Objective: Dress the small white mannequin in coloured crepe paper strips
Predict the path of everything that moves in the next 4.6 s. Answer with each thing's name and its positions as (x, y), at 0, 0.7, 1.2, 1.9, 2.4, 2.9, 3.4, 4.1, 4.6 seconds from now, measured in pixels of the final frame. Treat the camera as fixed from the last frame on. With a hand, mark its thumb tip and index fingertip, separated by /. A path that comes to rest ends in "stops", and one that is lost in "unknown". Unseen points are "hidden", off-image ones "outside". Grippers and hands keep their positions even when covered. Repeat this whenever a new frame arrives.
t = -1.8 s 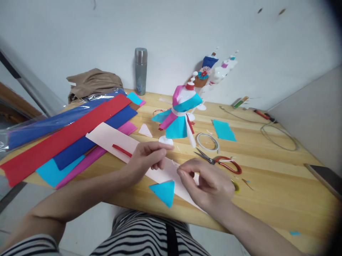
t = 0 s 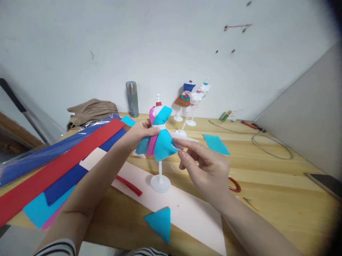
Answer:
small white mannequin in teal and pink crepe paper dress: (159, 130) (165, 134) (169, 134) (168, 134) (168, 134) (167, 133) (165, 131) stops
left hand: (163, 130)/(161, 130) (163, 136)/(165, 132) (170, 137)/(168, 132) (170, 138)/(166, 132) (171, 137)/(166, 133) (168, 134)/(165, 133) (166, 132)/(163, 132) stops
right hand: (179, 152)/(172, 144) (183, 147)/(175, 145) (184, 145)/(177, 145) (182, 144)/(177, 143) (179, 146)/(173, 143) (177, 147)/(172, 143) (174, 151)/(169, 141) (179, 150)/(171, 136) (180, 149)/(172, 140)

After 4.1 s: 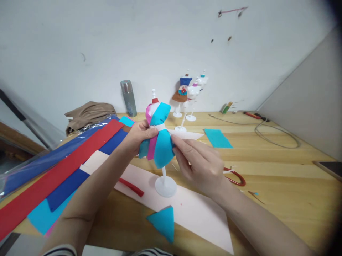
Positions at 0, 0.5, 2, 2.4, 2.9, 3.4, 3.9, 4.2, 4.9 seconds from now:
small white mannequin in teal and pink crepe paper dress: (159, 129) (158, 129) (153, 129) (152, 131) (153, 130) (152, 129) (151, 128) (151, 128) (158, 132)
left hand: (160, 129)/(159, 130) (161, 130)/(159, 130) (160, 138)/(157, 129) (161, 137)/(159, 131) (161, 136)/(160, 128) (160, 134)/(160, 128) (159, 132)/(160, 127) (159, 132)/(160, 125) (170, 141)/(166, 129)
right hand: (176, 148)/(166, 135) (177, 147)/(168, 138) (166, 152)/(160, 133) (169, 153)/(159, 135) (165, 154)/(161, 137) (162, 155)/(161, 137) (163, 156)/(160, 136) (174, 155)/(183, 136) (172, 143)/(168, 142)

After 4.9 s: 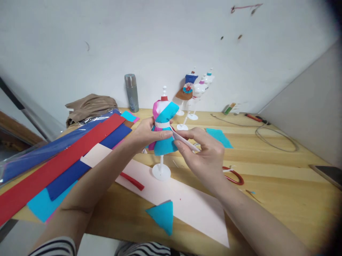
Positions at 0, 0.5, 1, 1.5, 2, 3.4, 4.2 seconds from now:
left hand: (175, 136)/(170, 125) (176, 136)/(172, 127) (178, 135)/(171, 126) (181, 138)/(173, 126) (180, 142)/(174, 129) (176, 130)/(168, 125) (177, 129)/(167, 126)
right hand: (178, 138)/(173, 136) (175, 139)/(172, 139) (180, 136)/(175, 136) (177, 135)/(175, 130) (178, 137)/(177, 141) (165, 147)/(168, 124) (168, 146)/(168, 126)

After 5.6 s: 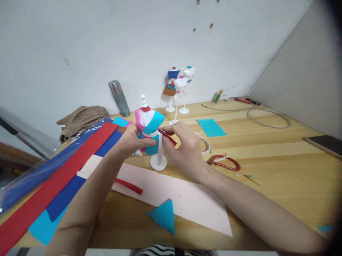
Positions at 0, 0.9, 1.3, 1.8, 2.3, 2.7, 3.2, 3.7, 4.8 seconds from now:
small white mannequin in teal and pink crepe paper dress: (151, 135) (150, 131) (152, 132) (155, 134) (158, 133) (156, 134) (160, 133) (162, 129) (192, 147)
left hand: (160, 146)/(155, 134) (160, 138)/(157, 127) (160, 132)/(158, 132) (163, 136)/(160, 134) (161, 138)/(161, 133) (159, 139)/(160, 133) (163, 139)/(159, 118) (147, 114)/(159, 115) (164, 147)/(158, 156)
right hand: (167, 135)/(159, 133) (164, 134)/(161, 131) (162, 134)/(161, 129) (160, 136)/(160, 132) (160, 136)/(160, 134) (157, 138)/(158, 134) (153, 140)/(152, 129) (157, 135)/(158, 128) (198, 144)/(189, 143)

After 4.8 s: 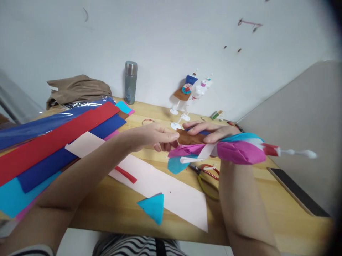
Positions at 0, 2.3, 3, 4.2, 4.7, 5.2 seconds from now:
small white mannequin in teal and pink crepe paper dress: (212, 150) (217, 149) (198, 133) (197, 126) (192, 125) (187, 129)
left hand: (183, 143)/(172, 150) (186, 149)/(184, 139) (184, 135)/(177, 133) (180, 133)/(179, 125) (170, 125)/(171, 116) (171, 124)/(169, 129)
right hand: (222, 149)/(203, 145) (229, 152)/(210, 144) (202, 142)/(193, 132) (197, 132)/(195, 125) (191, 131)/(189, 127) (188, 135)/(184, 127)

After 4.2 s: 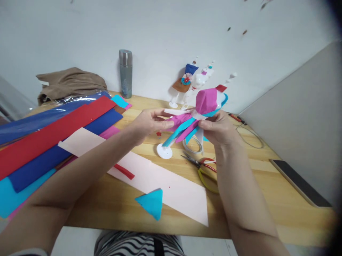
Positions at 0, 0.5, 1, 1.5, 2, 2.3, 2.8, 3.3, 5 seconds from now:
small white mannequin in teal and pink crepe paper dress: (196, 117) (191, 116) (185, 120) (188, 125) (193, 121) (190, 118) (190, 117) (189, 120) (188, 111)
left hand: (178, 125)/(177, 117) (167, 117)/(169, 108) (168, 116)/(166, 122) (169, 125)/(163, 133) (167, 133)/(154, 136) (171, 116)/(169, 124) (167, 116)/(171, 118) unknown
right hand: (197, 123)/(194, 115) (190, 123)/(188, 119) (187, 127)/(183, 119) (191, 130)/(185, 121) (197, 129)/(190, 119) (192, 126)/(189, 117) (191, 123)/(188, 116) (191, 126)/(187, 117) (186, 115)/(185, 111)

